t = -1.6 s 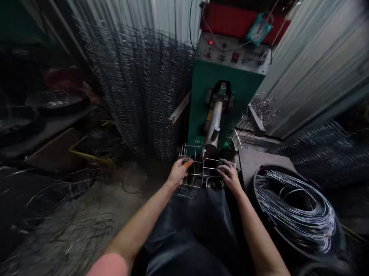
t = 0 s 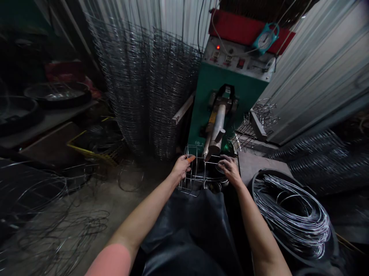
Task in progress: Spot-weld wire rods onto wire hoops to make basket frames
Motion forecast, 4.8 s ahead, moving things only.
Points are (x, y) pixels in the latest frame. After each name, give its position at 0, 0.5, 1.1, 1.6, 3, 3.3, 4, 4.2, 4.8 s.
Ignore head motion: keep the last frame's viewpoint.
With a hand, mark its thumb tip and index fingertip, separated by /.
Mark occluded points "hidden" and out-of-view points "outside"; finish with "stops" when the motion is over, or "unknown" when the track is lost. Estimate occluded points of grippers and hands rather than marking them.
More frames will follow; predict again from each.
wire basket frame: (198, 171) (198, 171) (183, 217) (193, 210) (194, 183) (196, 180) (199, 176) stops
left hand: (197, 157)/(193, 157) (198, 157)/(193, 157) (159, 196)/(164, 195) (166, 189)/(179, 192) (194, 178)/(185, 170) (195, 173)/(186, 168) (199, 164)/(191, 162) stops
right hand: (219, 164)/(218, 165) (218, 164)/(217, 166) (217, 217)/(216, 200) (201, 257)/(196, 251) (213, 174)/(213, 174) (213, 169)/(213, 171) (215, 160)/(216, 164) (215, 160)/(216, 163) (224, 168)/(225, 168)

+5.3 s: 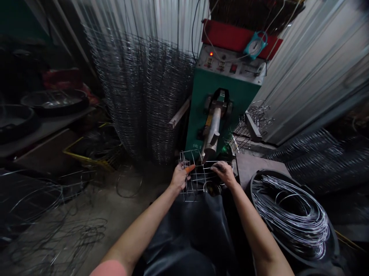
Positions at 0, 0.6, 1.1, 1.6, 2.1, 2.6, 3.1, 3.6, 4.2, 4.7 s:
wire basket frame: (197, 176) (196, 171) (197, 170) (187, 194) (187, 214) (179, 242) (192, 243) (193, 247) (196, 229) (194, 231)
left hand: (196, 165)/(188, 163) (195, 162)/(187, 160) (195, 161)/(188, 159) (173, 186)/(176, 178) (165, 183)/(164, 172) (194, 166)/(198, 159) (189, 172)/(189, 172) (194, 176)/(198, 172) (194, 166)/(198, 164) (196, 165)/(198, 164)
right hand: (211, 167)/(212, 168) (210, 163)/(212, 166) (209, 163)/(211, 165) (237, 196)/(236, 187) (234, 195)/(233, 188) (241, 181)/(236, 170) (216, 179)/(213, 178) (214, 181)/(209, 172) (212, 170)/(209, 167) (212, 169)/(209, 167)

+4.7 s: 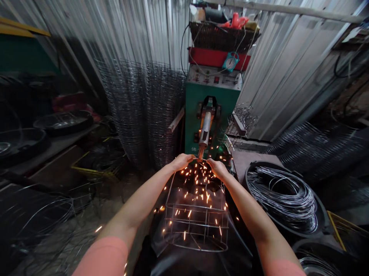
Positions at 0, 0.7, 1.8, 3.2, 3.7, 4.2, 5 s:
wire basket frame: (198, 216) (196, 216) (194, 211) (191, 217) (180, 223) (187, 203) (184, 197)
left hand: (194, 160)/(196, 160) (194, 161)/(196, 159) (193, 160)/(193, 160) (166, 219)/(173, 222) (157, 222)/(156, 223) (179, 203)/(171, 201) (179, 201)/(171, 187)
right hand: (208, 163)/(206, 162) (209, 164)/(206, 163) (210, 162)/(211, 169) unknown

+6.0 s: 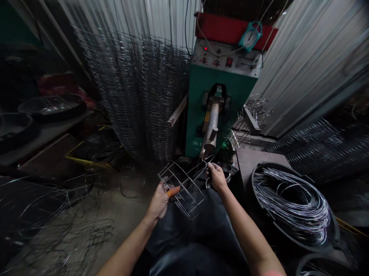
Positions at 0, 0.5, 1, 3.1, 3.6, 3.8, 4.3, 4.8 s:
wire basket frame: (183, 189) (182, 187) (181, 188) hidden (182, 203) (181, 202) (179, 202) (179, 207)
short wire rod: hidden hidden hidden hidden (227, 198) (216, 185) (211, 179) (210, 184)
right hand: (208, 163)/(208, 168) (206, 197)/(202, 197) (203, 196)/(199, 197) outside (227, 201)/(226, 204) (217, 186)/(216, 190) (211, 179)/(211, 186) (211, 183)/(212, 191)

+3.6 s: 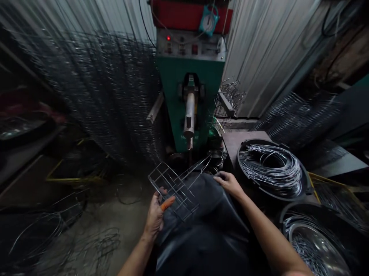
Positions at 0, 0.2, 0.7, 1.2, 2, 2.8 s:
wire basket frame: (175, 189) (173, 188) (172, 188) (172, 192) (174, 186) (174, 179)
short wire rod: (214, 176) (203, 167) (197, 162) (198, 166) (194, 158) (192, 150)
left hand: (172, 198)/(164, 192) (170, 195)/(163, 190) (166, 196)/(162, 192) (159, 192)/(149, 184) (192, 165)/(188, 163) (190, 155)/(185, 154)
right hand: (214, 177)/(214, 180) (204, 167)/(204, 171) (197, 162)/(199, 169) (198, 166)/(201, 172) (195, 157)/(196, 163) (194, 152)/(193, 155)

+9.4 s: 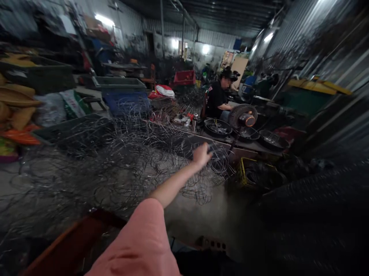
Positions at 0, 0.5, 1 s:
wire basket frame: (218, 159) (221, 170) (221, 170)
left hand: (211, 154)/(207, 148) (203, 157)/(199, 147) (234, 214)/(234, 210)

